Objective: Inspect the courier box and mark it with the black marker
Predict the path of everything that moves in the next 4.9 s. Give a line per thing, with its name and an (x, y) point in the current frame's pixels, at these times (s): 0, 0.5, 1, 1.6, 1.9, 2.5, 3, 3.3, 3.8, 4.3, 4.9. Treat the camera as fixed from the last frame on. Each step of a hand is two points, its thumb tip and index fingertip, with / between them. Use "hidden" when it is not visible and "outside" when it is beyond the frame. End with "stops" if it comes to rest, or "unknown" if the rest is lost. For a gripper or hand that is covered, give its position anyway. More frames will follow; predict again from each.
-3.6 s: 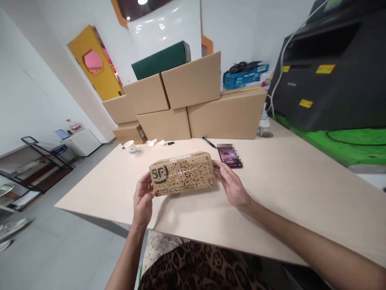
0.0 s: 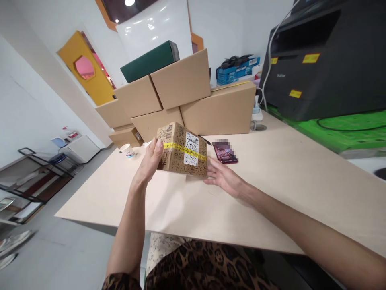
speckled SF courier box with yellow tape: (182, 151) (183, 150) (187, 157) (188, 157) (195, 147) (201, 150) (191, 167) (195, 176) (194, 192) (191, 180) (201, 169)
right hand: (208, 159)/(203, 158) (203, 166)/(201, 171) (204, 166)/(196, 170) (217, 158)/(205, 152) (217, 153)/(216, 138) (221, 153)/(219, 145) (223, 148)/(206, 148) (231, 146)/(212, 146) (220, 159)/(212, 162) (215, 162)/(206, 153) (220, 158)/(220, 145)

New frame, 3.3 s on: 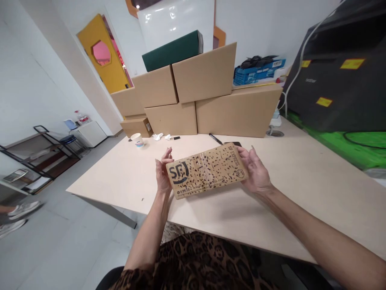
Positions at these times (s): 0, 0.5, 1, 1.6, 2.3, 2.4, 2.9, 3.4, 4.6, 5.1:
speckled SF courier box with yellow tape: (206, 171) (204, 186) (201, 175) (212, 165) (206, 158) (205, 155) (201, 156) (205, 151) (212, 162) (205, 167)
left hand: (159, 157)/(173, 158) (167, 168)/(179, 167) (171, 166)/(164, 149) (180, 151)/(181, 138) (175, 160)/(177, 147) (171, 158)/(175, 146) (161, 154)/(172, 146) (170, 157)/(178, 149) (198, 173)/(189, 144) (176, 167)/(174, 152)
right hand: (249, 145)/(226, 143) (235, 157)/(225, 160) (229, 159)/(219, 150) (234, 157)/(235, 144) (227, 171)/(240, 137) (223, 177)/(241, 139) (216, 184)/(238, 147) (220, 172)/(228, 144) (221, 182)/(232, 139) (236, 154)/(229, 142)

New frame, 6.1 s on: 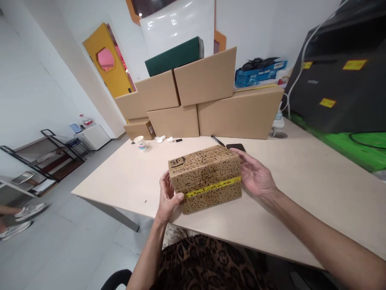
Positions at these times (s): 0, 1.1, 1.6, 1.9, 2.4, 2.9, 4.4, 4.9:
speckled SF courier box with yellow tape: (206, 178) (188, 161) (200, 166) (211, 154) (205, 157) (191, 177) (187, 176) (188, 175)
black marker: (218, 141) (218, 141) (218, 141) (218, 141) (218, 141) (218, 141) (236, 127) (246, 155)
left hand: (180, 194)/(170, 171) (195, 189)/(167, 172) (217, 212)/(214, 193) (202, 201)/(189, 181) (191, 190)/(160, 160) (177, 202)/(154, 163) (177, 204)/(152, 169) (178, 198)/(156, 167)
right hand: (241, 153)/(232, 149) (222, 164)/(219, 155) (215, 172)/(215, 162) (225, 169)/(233, 147) (219, 184)/(223, 150) (226, 170)/(229, 143) (218, 130)/(224, 135) (222, 153)/(224, 155)

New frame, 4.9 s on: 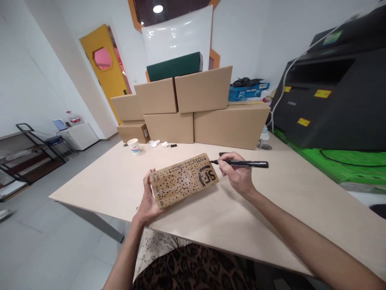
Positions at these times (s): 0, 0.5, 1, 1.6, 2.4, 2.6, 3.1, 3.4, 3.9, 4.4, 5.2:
speckled SF courier box with yellow tape: (183, 180) (185, 182) (184, 181) (184, 181) (184, 180) (184, 180) (184, 180) (184, 180) (181, 173) (177, 166) (174, 167)
black marker: (241, 164) (247, 175) (242, 177) (242, 176) (245, 172) (250, 172) (245, 167) (229, 173) (202, 191) stops
black smartphone with red case: (224, 155) (224, 155) (224, 155) (224, 155) (224, 155) (224, 155) (224, 155) (224, 155) (224, 155) (230, 161) (228, 161)
left hand: (172, 204)/(151, 171) (173, 204)/(152, 173) (173, 204)/(152, 172) (173, 204)/(152, 173) (172, 202)/(152, 173) (172, 203)/(151, 173) (173, 203)/(151, 173) (172, 204)/(151, 173) (171, 197)/(149, 165) (166, 170)/(151, 156) (212, 195)/(198, 168)
right hand: (219, 161)/(221, 163) (218, 162)/(222, 168) (213, 166)/(221, 174) (210, 165)/(218, 172) (217, 164)/(223, 172) (220, 164)/(225, 172) (218, 160)/(223, 168) (218, 168)/(218, 171) (218, 171)/(212, 169) (225, 166)/(234, 161) (223, 164)/(231, 160)

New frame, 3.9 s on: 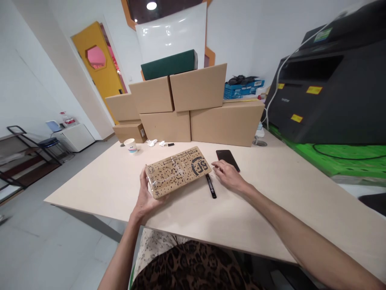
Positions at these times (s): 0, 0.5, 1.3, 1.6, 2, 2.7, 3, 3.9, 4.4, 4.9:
speckled SF courier box with yellow tape: (177, 172) (174, 165) (169, 167) stops
black smartphone with red case: (227, 160) (226, 159) (222, 159) (219, 148) (198, 155) (193, 155) (192, 154) (194, 154) (223, 154) (225, 158)
left hand: (169, 196)/(146, 165) (163, 170)/(148, 156) (209, 193)/(195, 166) (215, 168)/(206, 159) (201, 165)/(194, 151) (197, 165)/(190, 151) (197, 165)/(190, 151) (197, 166)/(189, 150) (194, 167)/(185, 150) (196, 167)/(191, 154)
right hand: (215, 169)/(209, 167) (221, 164)/(230, 158) (220, 162)/(227, 157) (226, 151)/(228, 153) (208, 160)/(206, 149) (199, 155)/(198, 144) (199, 154)/(197, 144) (201, 155)/(202, 145) (224, 149)/(227, 150) (227, 158)/(230, 157)

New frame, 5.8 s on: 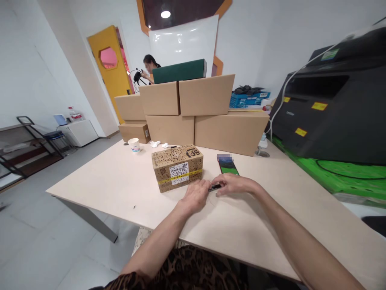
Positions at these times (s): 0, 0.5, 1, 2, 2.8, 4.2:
speckled SF courier box with yellow tape: (177, 168) (177, 168) (174, 166) (194, 169) (200, 176) (200, 179)
black marker: (215, 187) (221, 172) (201, 168) (166, 161) (166, 161) hidden
right hand: (218, 192)/(214, 188) (219, 173)/(222, 175) (202, 157)/(195, 159) (223, 156)/(216, 157) (212, 162)/(204, 164) (210, 173)/(206, 173)

